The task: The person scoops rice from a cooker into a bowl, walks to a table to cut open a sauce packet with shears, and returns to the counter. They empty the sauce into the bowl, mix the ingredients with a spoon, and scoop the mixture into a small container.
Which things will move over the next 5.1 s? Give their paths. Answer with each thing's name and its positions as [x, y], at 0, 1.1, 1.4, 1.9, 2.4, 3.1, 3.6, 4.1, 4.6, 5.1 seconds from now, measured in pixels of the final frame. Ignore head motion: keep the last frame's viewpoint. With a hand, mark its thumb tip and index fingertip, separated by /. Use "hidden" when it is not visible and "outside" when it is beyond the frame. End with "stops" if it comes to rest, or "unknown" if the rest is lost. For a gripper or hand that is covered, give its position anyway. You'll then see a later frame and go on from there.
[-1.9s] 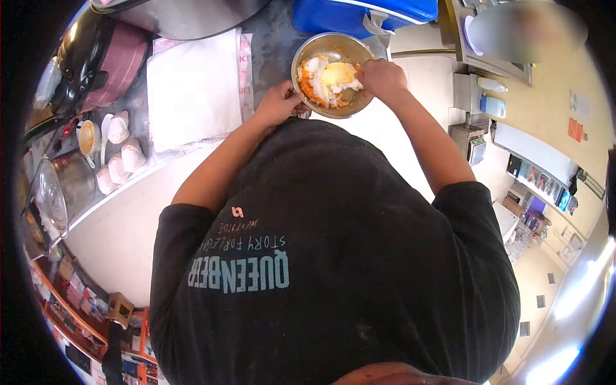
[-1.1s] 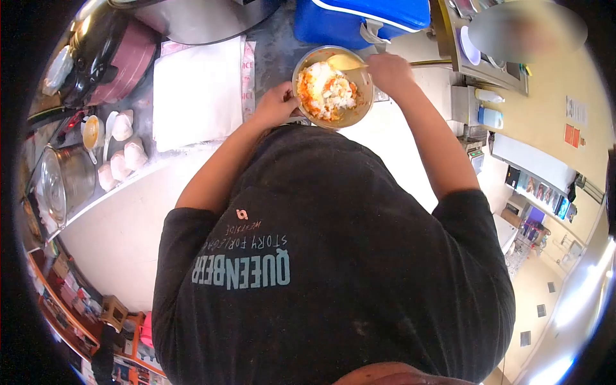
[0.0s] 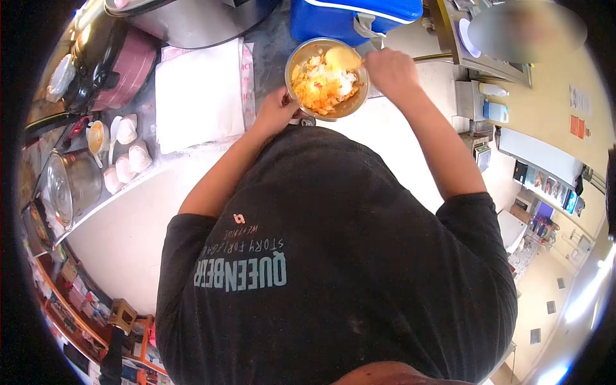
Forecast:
yellow rice spoon: [346, 60] [344, 73] [330, 84] [328, 68] [329, 94] [331, 85] [330, 97] [328, 65] [345, 84] [332, 76]
right hand: [367, 69]/[372, 69] [365, 79]/[370, 80] [349, 83]/[355, 83] [351, 76]/[342, 71] [353, 95]/[359, 97] [354, 105]/[348, 96] [352, 98]/[357, 99] [350, 72]/[348, 71] [377, 99]/[373, 92] [360, 81]/[366, 83]

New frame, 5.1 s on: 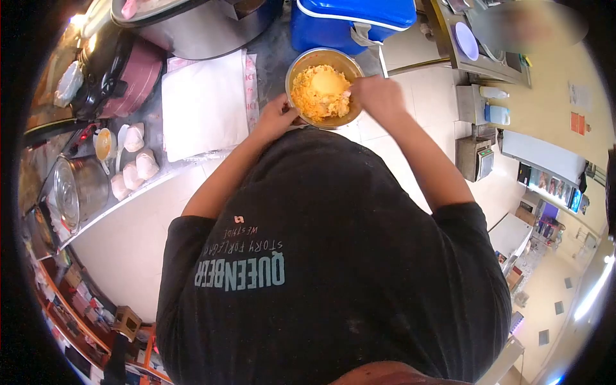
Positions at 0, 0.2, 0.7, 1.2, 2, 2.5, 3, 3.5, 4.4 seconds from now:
yellow rice spoon: [332, 85] [356, 82] [333, 105] [331, 100] [345, 80] [338, 105] [349, 82] [320, 98] [310, 96]
right hand: [359, 89]/[365, 90] [375, 93]/[382, 93] [365, 121]/[352, 108] [353, 97]/[360, 97] [364, 86]/[368, 88] [371, 118]/[359, 106] [371, 84]/[374, 85] [355, 104]/[341, 97] [336, 102]/[340, 104]

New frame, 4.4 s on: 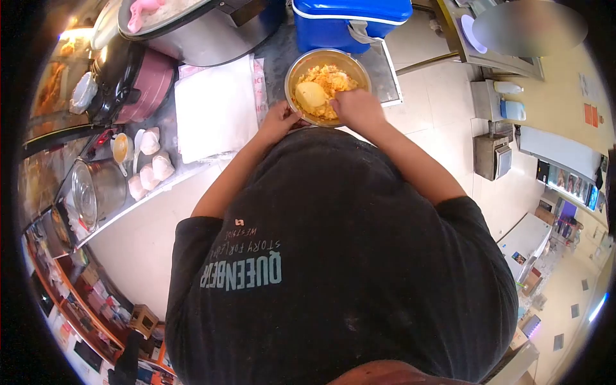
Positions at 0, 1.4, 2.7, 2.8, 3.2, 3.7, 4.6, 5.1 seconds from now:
yellow rice spoon: [315, 95] [338, 61] [334, 86] [331, 88] [334, 75] [328, 87] [353, 74] [332, 98]
right hand: [340, 100]/[345, 102] [364, 74]/[367, 75] [354, 89]/[366, 89] [351, 91]/[362, 92] [359, 80]/[360, 83] [360, 97]/[350, 90] [377, 84]/[380, 86] [365, 122]/[351, 105]

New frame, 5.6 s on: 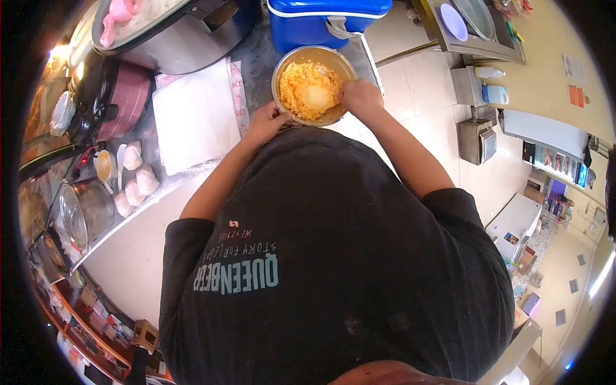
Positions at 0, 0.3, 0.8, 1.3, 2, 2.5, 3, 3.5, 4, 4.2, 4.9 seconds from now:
yellow rice spoon: [321, 97] [325, 55] [314, 97] [316, 103] [298, 81] [323, 105] [341, 74] [310, 99] [308, 86] [309, 80] [301, 69]
left hand: [289, 114]/[288, 110] [290, 113]/[291, 108] [282, 115]/[282, 110] [285, 114]/[285, 110] [276, 105]/[279, 101] [278, 112]/[280, 108] [280, 111]/[282, 108] [279, 107]/[280, 106] [284, 108]/[285, 107] [283, 108]/[283, 107] [277, 105]/[278, 107]
right hand: [342, 95]/[350, 96] [353, 67]/[356, 69] [334, 109]/[331, 105] [340, 110]/[345, 110] [329, 78]/[316, 75] [348, 102]/[352, 102] [357, 81]/[358, 83] [347, 108]/[331, 98] [326, 87]/[336, 86] [334, 79]/[340, 81] [333, 70]/[321, 69]

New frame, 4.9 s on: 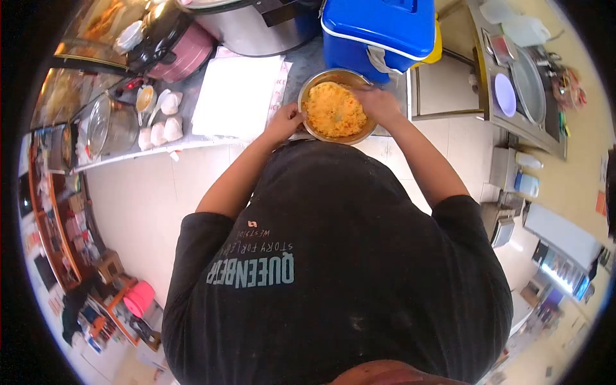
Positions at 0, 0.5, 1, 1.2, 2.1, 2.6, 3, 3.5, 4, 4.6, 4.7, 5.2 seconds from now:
yellow rice spoon: [339, 90] [348, 85] [332, 111] [342, 113] [362, 94] [369, 110] [348, 93] [350, 90] [354, 92] [348, 81] [340, 82] [328, 79]
small white cup container: [146, 98] [146, 98] [146, 98] [146, 98] [152, 96] [139, 103] [255, 109] [323, 96] [326, 83] [273, 90] [257, 100] [257, 121]
left hand: [305, 112]/[306, 115] [302, 114]/[300, 122] [309, 120]/[307, 126] [310, 121]/[308, 126] [149, 104]/[148, 107] [139, 110]/[144, 101] [221, 105]/[254, 106] [289, 98]/[289, 94] [340, 96]/[323, 73] [264, 88]/[263, 84] [245, 100]/[246, 96] [236, 120]/[258, 109]
right hand: [367, 100]/[357, 95] [377, 95]/[374, 91] [366, 133]/[351, 119] [377, 132]/[368, 122] [378, 111]/[386, 116] [382, 127]/[387, 129] [367, 102]/[361, 98] [383, 100]/[372, 94] [377, 102]/[369, 98] [373, 99]/[369, 90] [366, 101]/[362, 93] [353, 87]/[352, 86]

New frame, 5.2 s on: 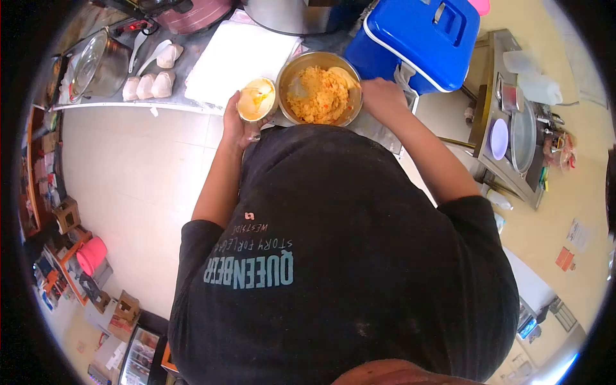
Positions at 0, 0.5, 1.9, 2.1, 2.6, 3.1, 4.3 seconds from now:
yellow rice spoon: [345, 78] [325, 98] [335, 103] [354, 103] [343, 83] [315, 91] [319, 109]
small white cup container: [257, 100] [263, 103] [263, 71] [288, 65] [310, 79] [261, 85] [267, 89]
left hand: [235, 93]/[261, 87] [235, 98]/[262, 91] [237, 61]/[264, 60] [277, 50]/[286, 52] [287, 55]/[319, 61] [232, 73]/[265, 70] [239, 74]/[270, 73]
right hand: [368, 95]/[366, 93] [348, 116]/[343, 110] [352, 121]/[343, 118] [371, 124]/[361, 118] [369, 122]/[365, 110] [342, 111]/[336, 106] [337, 125]/[330, 126]

